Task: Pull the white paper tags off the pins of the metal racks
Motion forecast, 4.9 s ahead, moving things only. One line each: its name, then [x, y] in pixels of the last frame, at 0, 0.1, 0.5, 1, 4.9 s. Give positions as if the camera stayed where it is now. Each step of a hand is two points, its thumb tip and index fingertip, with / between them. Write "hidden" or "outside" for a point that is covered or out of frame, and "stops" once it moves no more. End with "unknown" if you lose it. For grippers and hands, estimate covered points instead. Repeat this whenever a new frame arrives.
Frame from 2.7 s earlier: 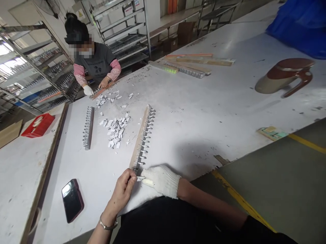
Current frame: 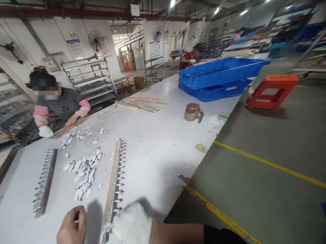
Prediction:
wooden rack strip with metal pins: [114, 190] [114, 190] [114, 190] [114, 181] [48, 182]
small white paper tag: hidden hidden [121, 231] [123, 221] hidden
left hand: [87, 210]/[86, 210] [95, 215]/[93, 213] [117, 231]/outside [121, 236]/[111, 224] unknown

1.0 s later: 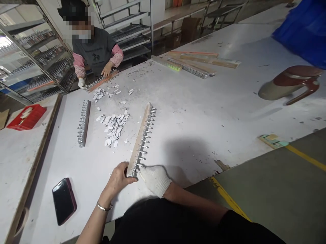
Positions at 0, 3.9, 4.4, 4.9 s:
wooden rack strip with metal pins: [142, 140] [83, 125] stops
yellowish rack strip with metal clips: hidden [171, 84] [178, 91] [133, 137]
right hand: [143, 175]/[145, 177] [192, 101]/[194, 96] [186, 100]/[191, 105] [183, 130]/[180, 145]

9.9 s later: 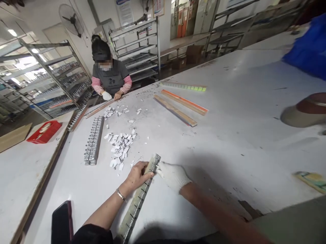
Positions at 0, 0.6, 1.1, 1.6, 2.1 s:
yellowish rack strip with metal clips: [139, 199] [135, 233] stops
small white paper tag: hidden [115, 160] [125, 166] [123, 159] [149, 193]
left hand: [149, 172]/[147, 167] [112, 161]/[114, 161] [120, 167]/[122, 166] [122, 163]/[119, 160] [145, 191]/[143, 196]

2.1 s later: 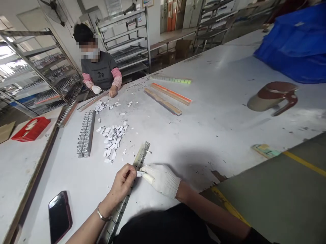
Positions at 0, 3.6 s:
left hand: [136, 171]/[134, 177] [147, 172]/[150, 174]

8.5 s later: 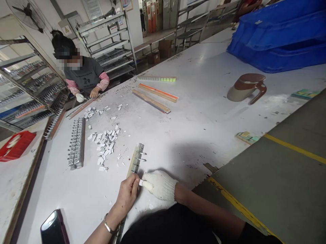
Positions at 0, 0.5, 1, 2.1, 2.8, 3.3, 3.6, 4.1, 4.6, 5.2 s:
yellowish rack strip with metal clips: [128, 195] [126, 193] [125, 200] stops
small white paper tag: [141, 182] [140, 167] hidden hidden hidden hidden hidden hidden hidden hidden
small white paper tag: hidden hidden hidden [136, 198] [138, 188] [138, 198] [139, 191] [139, 175] [137, 171] hidden
left hand: [137, 177]/[138, 183] [136, 173]/[133, 171] [102, 170]/[106, 169] [133, 192]/[131, 197] [134, 185]/[131, 191] [135, 196]/[132, 198] [136, 189]/[136, 195] [131, 177]/[127, 172] [136, 181]/[131, 176] [110, 166]/[111, 168]
right hand: [143, 186]/[145, 185] [139, 172]/[143, 171] unknown

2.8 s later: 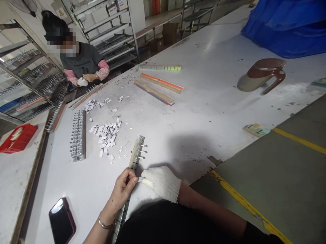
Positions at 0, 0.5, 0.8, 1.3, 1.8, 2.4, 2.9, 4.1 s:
small white paper tag: [140, 180] [140, 189] [141, 182] [141, 167] [138, 163] hidden hidden hidden
left hand: [136, 177]/[133, 183] [137, 188]/[134, 189] [138, 181]/[138, 186] [133, 169]/[129, 164] [138, 173]/[133, 168] [112, 159]/[113, 160] [135, 181]/[132, 187] [135, 177]/[131, 173]
right hand: [141, 190]/[148, 183] [143, 186]/[145, 187] [142, 189]/[149, 187] [144, 169]/[146, 172] [141, 170]/[142, 170] [146, 165]/[142, 162] [138, 191]/[143, 185] unknown

